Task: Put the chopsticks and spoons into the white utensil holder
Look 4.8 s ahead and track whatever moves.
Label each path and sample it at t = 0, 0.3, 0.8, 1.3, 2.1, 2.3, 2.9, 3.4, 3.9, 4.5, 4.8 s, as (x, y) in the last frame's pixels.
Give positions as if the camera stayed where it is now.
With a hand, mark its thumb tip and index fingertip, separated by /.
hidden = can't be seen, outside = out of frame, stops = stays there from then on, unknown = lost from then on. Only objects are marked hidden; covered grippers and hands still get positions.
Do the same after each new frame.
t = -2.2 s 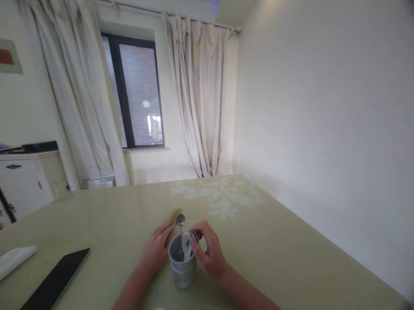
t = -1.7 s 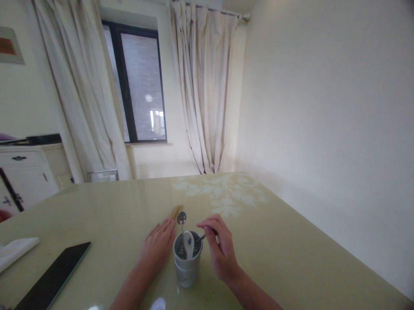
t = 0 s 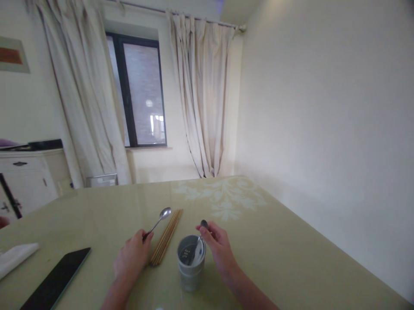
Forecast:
long metal spoon: (156, 225) (159, 228) (154, 227) (157, 231) (153, 237) (151, 241) stops
long metal spoon: (199, 240) (200, 241) (214, 228) (211, 217) (195, 223) (193, 226) (152, 226) (153, 228) (145, 240) stops
white ceramic soup spoon: (199, 252) (199, 252) (199, 252) (199, 252) (199, 252) (199, 252) (199, 252) (197, 255) (194, 254) (208, 229) (198, 228)
left hand: (150, 232)/(148, 240) (150, 235)/(149, 241) (148, 236)/(146, 245) (148, 238)/(145, 246) (178, 230)/(182, 218) (176, 233)/(180, 227) (140, 238)/(142, 243) (141, 237)/(142, 242) (169, 223)/(175, 221) (193, 234)/(199, 235) (184, 228)/(187, 232)
right hand: (201, 226)/(196, 230) (202, 227)/(196, 233) (231, 210)/(229, 209) (223, 213)/(225, 213) (214, 219)/(211, 218) (212, 222)/(207, 216) (196, 236)/(197, 230) (199, 241)/(197, 233) (201, 241)/(196, 232) (219, 217)/(217, 216) (210, 223)/(209, 220)

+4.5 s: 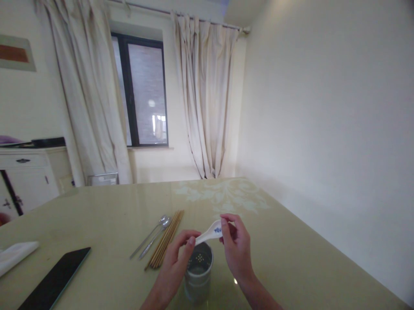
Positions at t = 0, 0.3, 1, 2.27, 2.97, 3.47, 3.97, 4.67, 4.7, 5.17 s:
white utensil holder: (199, 273) (199, 273) (199, 273) (179, 236) (179, 233) (212, 266) (212, 277) stops
white ceramic soup spoon: (211, 232) (201, 231) (152, 222) stops
wooden chopstick: hidden hidden hidden hidden hidden hidden hidden (189, 230) (192, 231) (238, 213)
left hand: (194, 237)/(201, 238) (186, 230)/(188, 234) (141, 228)/(144, 229) (167, 240)/(174, 230) (185, 234)/(165, 217) (212, 281)/(208, 246) (184, 263)/(189, 249) (179, 241)/(177, 248) (183, 240)/(181, 247) (169, 238)/(169, 240)
right hand: (222, 219)/(219, 219) (213, 226)/(211, 222) (208, 230)/(205, 226) (174, 238)/(189, 210) (214, 223)/(216, 221) (220, 217)/(221, 219) (215, 220)/(216, 223) (207, 225)/(206, 232) (206, 225)/(205, 233) (238, 208)/(232, 212)

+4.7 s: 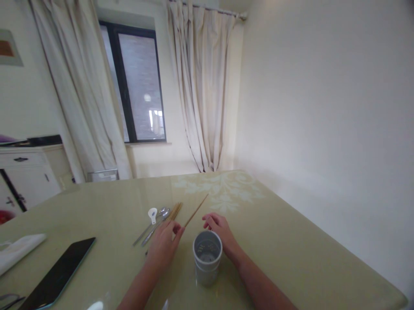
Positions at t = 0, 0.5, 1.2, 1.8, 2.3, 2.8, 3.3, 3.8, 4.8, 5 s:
wooden chopstick: (190, 220) (232, 201) (200, 226) stops
wooden chopstick: hidden hidden (191, 220) (224, 207) (203, 225) stops
wooden chopstick: hidden hidden hidden hidden (188, 223) (244, 200) (207, 222) stops
wooden chopstick: hidden hidden hidden hidden hidden hidden hidden hidden (186, 231) (196, 223)
left hand: (182, 228)/(180, 235) (168, 227)/(169, 229) (182, 228)/(181, 236) (164, 231)/(164, 232) (181, 231)/(179, 237) (191, 225)/(197, 231) (198, 230)/(202, 237) (192, 225)/(195, 232) (178, 233)/(179, 236) (190, 229)/(191, 233)
right hand: (204, 214)/(203, 222) (232, 197)/(227, 202) (209, 210)/(204, 221) (227, 199)/(223, 204) (205, 214)/(202, 222) (245, 193)/(239, 196) (207, 213)/(206, 217) (208, 211)/(204, 223) (204, 216)/(207, 231) (204, 215)/(207, 230)

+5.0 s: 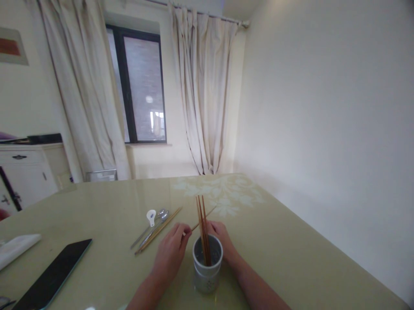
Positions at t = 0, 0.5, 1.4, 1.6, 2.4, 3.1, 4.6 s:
wooden chopstick: (195, 226) (228, 208) (214, 226) (211, 228) (209, 229) (209, 229) hidden
wooden chopstick: hidden hidden (173, 220) (173, 220) (233, 204) (212, 227) hidden
wooden chopstick: hidden hidden (169, 219) (169, 219) (169, 219) (172, 227) (237, 205)
left hand: (189, 232)/(190, 236) (169, 225)/(173, 222) (161, 232)/(161, 235) (160, 234)/(160, 236) (168, 226)/(171, 230) (161, 231)/(162, 236) (170, 226)/(173, 227)
right hand: (204, 218)/(206, 234) (238, 200)/(234, 203) (213, 213)/(211, 215) (211, 213)/(209, 221) (237, 200)/(233, 201) (215, 212)/(209, 215) (242, 199)/(239, 198)

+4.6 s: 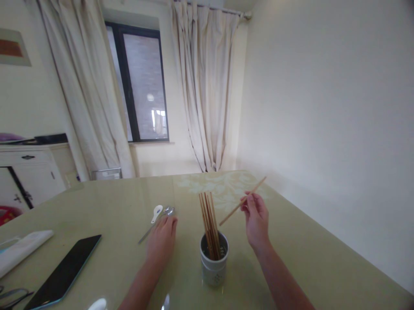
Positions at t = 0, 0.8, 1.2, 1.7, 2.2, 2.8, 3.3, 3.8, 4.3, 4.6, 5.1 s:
long metal spoon: (169, 214) (184, 219) (219, 208) (222, 225) (219, 230) stops
long metal spoon: (150, 229) (150, 229) (150, 229) (156, 222) (169, 223) (209, 215) (233, 224) (222, 227) hidden hidden hidden
white ceramic soup spoon: (157, 213) (157, 213) (157, 213) (157, 213) (157, 213) (157, 213) (157, 213) (166, 200) (217, 220) (226, 225) (215, 245)
wooden chopstick: (243, 201) (216, 223) (216, 223) hidden hidden hidden hidden hidden hidden hidden hidden
left hand: (175, 222)/(179, 223) (181, 224)/(183, 225) (183, 219)/(186, 220) (151, 229)/(147, 232) (161, 233)/(163, 237) (192, 227)/(197, 224) (159, 216)/(158, 208) (155, 211)/(158, 208) (198, 251)/(209, 239) (207, 250)/(217, 241) (207, 248)/(203, 233)
right hand: (247, 195)/(244, 195) (214, 212)/(211, 220) (229, 201)/(227, 205) (231, 205)/(227, 210) (220, 217)/(218, 225) (229, 219)/(223, 213) (244, 206)/(236, 211) (228, 213)/(225, 214) (231, 217)/(227, 222) (233, 214)/(231, 221) (223, 225)/(223, 228)

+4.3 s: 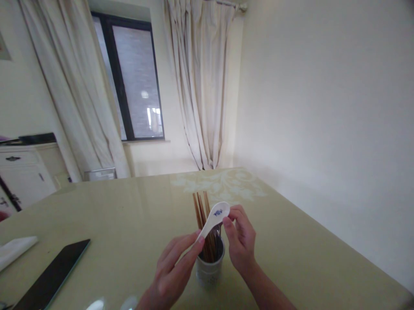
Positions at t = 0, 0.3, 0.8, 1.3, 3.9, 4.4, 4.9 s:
white utensil holder: (210, 263) (210, 263) (210, 263) (205, 263) (250, 209) stops
white ceramic soup spoon: (213, 220) (222, 225) (211, 246) (253, 201) stops
left hand: (192, 254)/(202, 242) (202, 252)/(212, 243) (202, 250)/(197, 234) (219, 279)/(213, 231) unknown
right hand: (226, 218)/(222, 223) (228, 214)/(226, 222) (218, 225)/(218, 228) (211, 239)/(227, 215) (241, 204)/(254, 201) stops

